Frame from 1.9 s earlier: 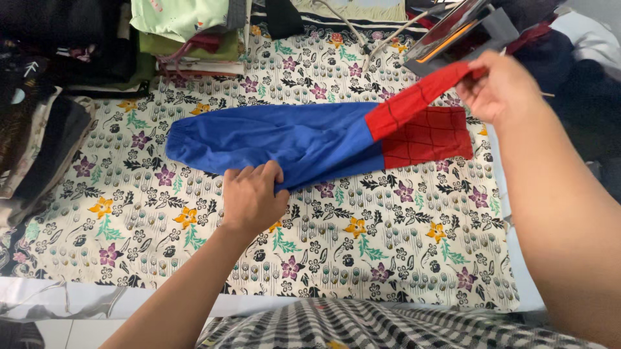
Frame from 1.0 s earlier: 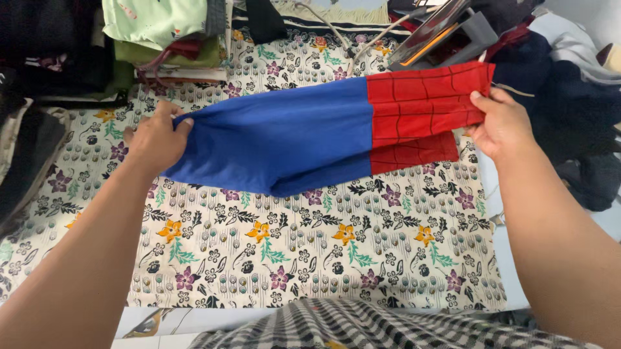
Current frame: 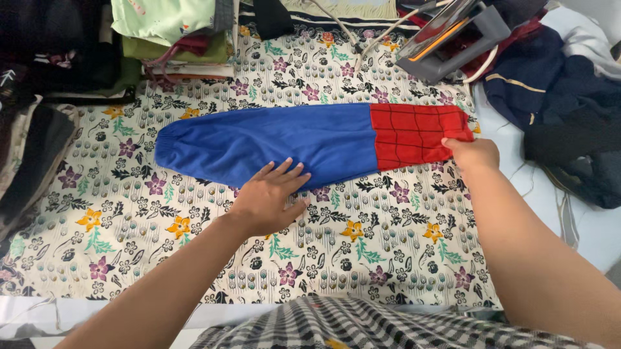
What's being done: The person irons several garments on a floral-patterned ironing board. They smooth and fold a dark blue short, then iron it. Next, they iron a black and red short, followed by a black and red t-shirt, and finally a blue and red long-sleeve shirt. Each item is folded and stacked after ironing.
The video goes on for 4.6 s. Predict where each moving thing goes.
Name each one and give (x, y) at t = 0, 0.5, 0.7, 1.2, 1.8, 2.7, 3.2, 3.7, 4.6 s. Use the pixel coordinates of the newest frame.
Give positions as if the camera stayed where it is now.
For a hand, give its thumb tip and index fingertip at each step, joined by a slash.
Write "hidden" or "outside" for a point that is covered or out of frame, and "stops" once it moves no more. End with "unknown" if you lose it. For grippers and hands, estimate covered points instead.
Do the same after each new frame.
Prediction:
blue and red pants: (312, 145) (277, 148) (276, 147) (218, 142) (206, 141) outside outside stops
black sock: (565, 145) (565, 145) (565, 145) (565, 145) hidden hidden hidden (595, 125) (554, 157)
left hand: (307, 201)/(308, 171) (277, 166)/(270, 183) (235, 154)/(236, 173) (146, 106)/(184, 126) (206, 142)/(174, 142) outside (190, 91)/(202, 102) (417, 130)/(418, 138) (540, 149)/(525, 152)
right hand: (445, 140)/(465, 151) (334, 122)/(347, 126) (365, 138)/(380, 149) (221, 138)/(227, 120) (217, 177)/(219, 123) outside (266, 28)/(265, 64) (515, 158)/(548, 128) outside

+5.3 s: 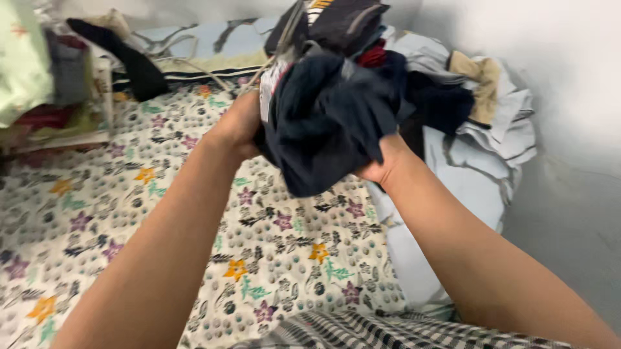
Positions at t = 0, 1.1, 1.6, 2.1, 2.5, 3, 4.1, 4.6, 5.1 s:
dark navy printed t-shirt: (325, 121) (191, 161) (186, 186) (198, 197) (196, 190) (140, 54) (214, 186) (223, 184) (212, 186)
left hand: (283, 79)/(311, 89) (119, 190)/(113, 181) (94, 176)/(89, 173) (80, 176)/(73, 185) (81, 149)/(80, 155) outside (92, 189)/(82, 180) (135, 114)/(123, 125) (85, 103)/(92, 108)
right hand: (366, 90)/(330, 97) (278, 148)/(287, 149) (256, 136)/(281, 140) (303, 138)/(288, 151) (313, 112)/(308, 115) (348, 14)/(340, 5) (321, 167)/(326, 160) (282, 118)/(266, 98) (303, 133)/(311, 120)

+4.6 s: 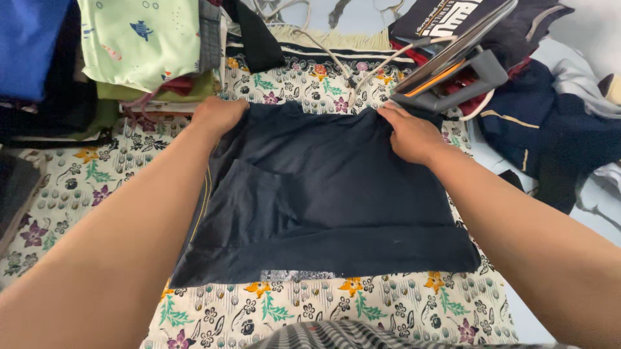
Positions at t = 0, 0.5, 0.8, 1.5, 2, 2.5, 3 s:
dark navy printed t-shirt: (325, 194) (320, 196) (329, 218) (263, 230) (256, 220) (175, 184) outside
left hand: (244, 104)/(225, 111) (208, 87)/(209, 92) (181, 191)/(190, 186) (169, 211)/(183, 231) (223, 216)/(185, 215) (20, 162)/(58, 166) outside
right hand: (397, 134)/(381, 109) (414, 153)/(424, 141) (453, 197)/(447, 194) (286, 182)/(291, 158) (242, 255)/(258, 196) (179, 151)/(171, 159) outside

